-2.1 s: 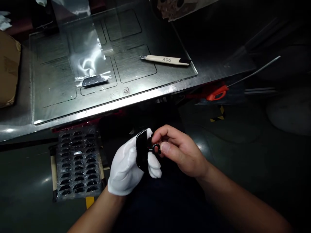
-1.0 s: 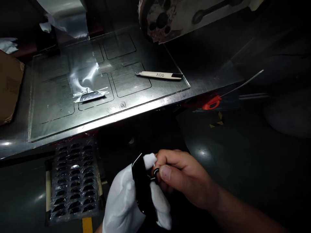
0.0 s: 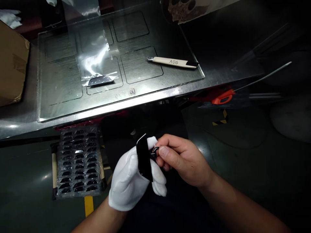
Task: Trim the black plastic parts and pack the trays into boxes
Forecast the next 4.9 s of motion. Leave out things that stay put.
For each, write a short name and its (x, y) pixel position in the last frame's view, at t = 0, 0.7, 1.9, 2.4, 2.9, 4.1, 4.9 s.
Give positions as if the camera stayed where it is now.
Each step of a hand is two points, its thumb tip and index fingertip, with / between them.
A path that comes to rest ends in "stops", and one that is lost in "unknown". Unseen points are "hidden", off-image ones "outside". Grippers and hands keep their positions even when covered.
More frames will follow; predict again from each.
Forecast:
glossy black plastic part: (144, 157) (142, 155) (93, 145) hidden hidden (131, 149) (128, 147)
small black plastic sprue: (155, 152) (146, 147) hidden hidden hidden hidden hidden
cream utility knife marked A06: (173, 62) (173, 62) (173, 62) (173, 62) (163, 57) (141, 143) (153, 129)
left hand: (134, 153)/(155, 138) (134, 153)/(144, 137) (95, 153)/(109, 144) unknown
right hand: (156, 148)/(157, 156) (156, 155)/(147, 148) unknown

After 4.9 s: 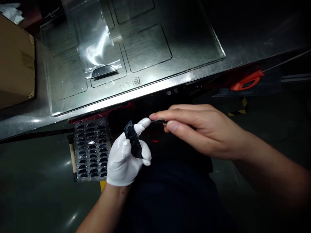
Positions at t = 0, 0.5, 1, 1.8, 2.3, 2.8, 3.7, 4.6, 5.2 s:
glossy black plastic part: (133, 140) (141, 144) (144, 142) (122, 135) (123, 135) (124, 140) (116, 129) (147, 124) (148, 127)
cream utility knife marked A06: (160, 121) (148, 128) (150, 126) (149, 134) hidden hidden (213, 35) stops
orange air blow gun: (247, 81) (247, 81) (247, 81) (247, 81) (247, 81) (247, 81) (247, 81) (216, 135) (181, 129)
left hand: (130, 138)/(143, 126) (140, 145)/(149, 131) (146, 141)/(154, 134) (118, 136)/(124, 124) (124, 137)/(125, 125) (128, 143)/(123, 129) (109, 131)/(114, 121) (147, 122)/(147, 120) (149, 125)/(148, 124)
right hand: (166, 128)/(147, 123) (156, 130)/(143, 126) (158, 127)/(152, 124) (155, 137)/(151, 134) unknown

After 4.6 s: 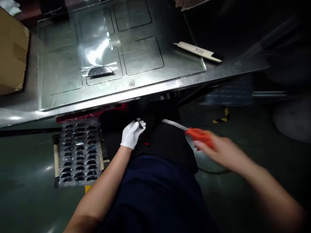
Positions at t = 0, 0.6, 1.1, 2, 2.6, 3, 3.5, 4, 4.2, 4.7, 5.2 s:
glossy black plastic part: (139, 124) (140, 128) (135, 125) (117, 121) (104, 119) (78, 100) (80, 72) (96, 60) stops
cream utility knife marked A06: (198, 51) (198, 51) (198, 51) (198, 51) (198, 51) (198, 51) (198, 51) (198, 51) (195, 49) (188, 45) (101, 51)
orange air blow gun: (200, 137) (170, 131) (218, 127) (226, 92) stops
left hand: (139, 123)/(139, 121) (141, 127)/(140, 126) (134, 127)/(135, 119) (111, 125)/(114, 110) (105, 120)/(110, 108) (80, 97)/(89, 88) (81, 94)/(82, 81) (68, 85)/(73, 78) (73, 87)/(69, 74) (41, 65)/(40, 55) (86, 65)/(87, 57)
right hand: (191, 146)/(189, 141) (169, 135)/(175, 133) (212, 134)/(205, 129) (160, 118)/(157, 114) (108, 120)/(110, 121) (84, 99)/(84, 98) (84, 71)/(87, 74) (101, 54)/(109, 57) (116, 42)/(118, 46) (189, 41)/(187, 42) (107, 48)/(99, 49)

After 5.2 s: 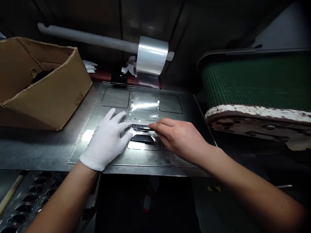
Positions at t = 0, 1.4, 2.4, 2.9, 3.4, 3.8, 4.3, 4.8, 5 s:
glossy black plastic part: (140, 127) (140, 127) (140, 127) (140, 127) (140, 127) (145, 129) (148, 130) (147, 129) (144, 128)
glossy black plastic part: (142, 138) (119, 177) hidden hidden hidden hidden hidden hidden hidden
cream utility knife marked A06: (148, 127) (186, 137) hidden hidden (195, 139) stops
clear plastic film strip: (145, 107) (145, 107) (145, 107) (145, 107) (145, 107) (147, 107) (156, 107) (152, 105) (153, 103)
left hand: (133, 133)/(134, 125) (131, 174)/(133, 171) unknown
right hand: (158, 133)/(149, 128) (201, 141)/(193, 136) (126, 205)/(127, 202) (135, 208)/(135, 206) (147, 196)/(144, 195) (151, 195)/(146, 194) (150, 193)/(145, 192) (154, 195)/(149, 194) (155, 196)/(149, 195)

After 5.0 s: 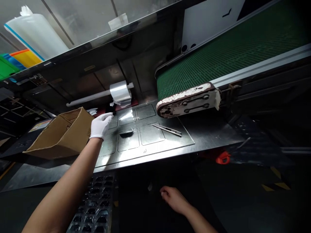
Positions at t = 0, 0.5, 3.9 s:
clear tray of black parts: (95, 205) (95, 205) (106, 205)
left hand: (113, 119)/(115, 117) (127, 136)/(131, 134) outside

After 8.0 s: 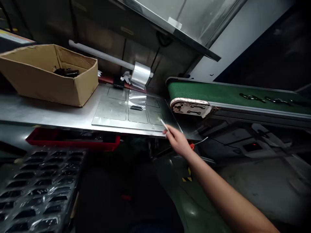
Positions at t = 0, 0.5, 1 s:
cream utility knife marked A06: (164, 124) (158, 120) hidden
clear tray of black parts: (39, 191) (39, 191) (29, 194)
right hand: (165, 132)/(160, 129) (132, 150)/(128, 147) (60, 148)/(67, 146)

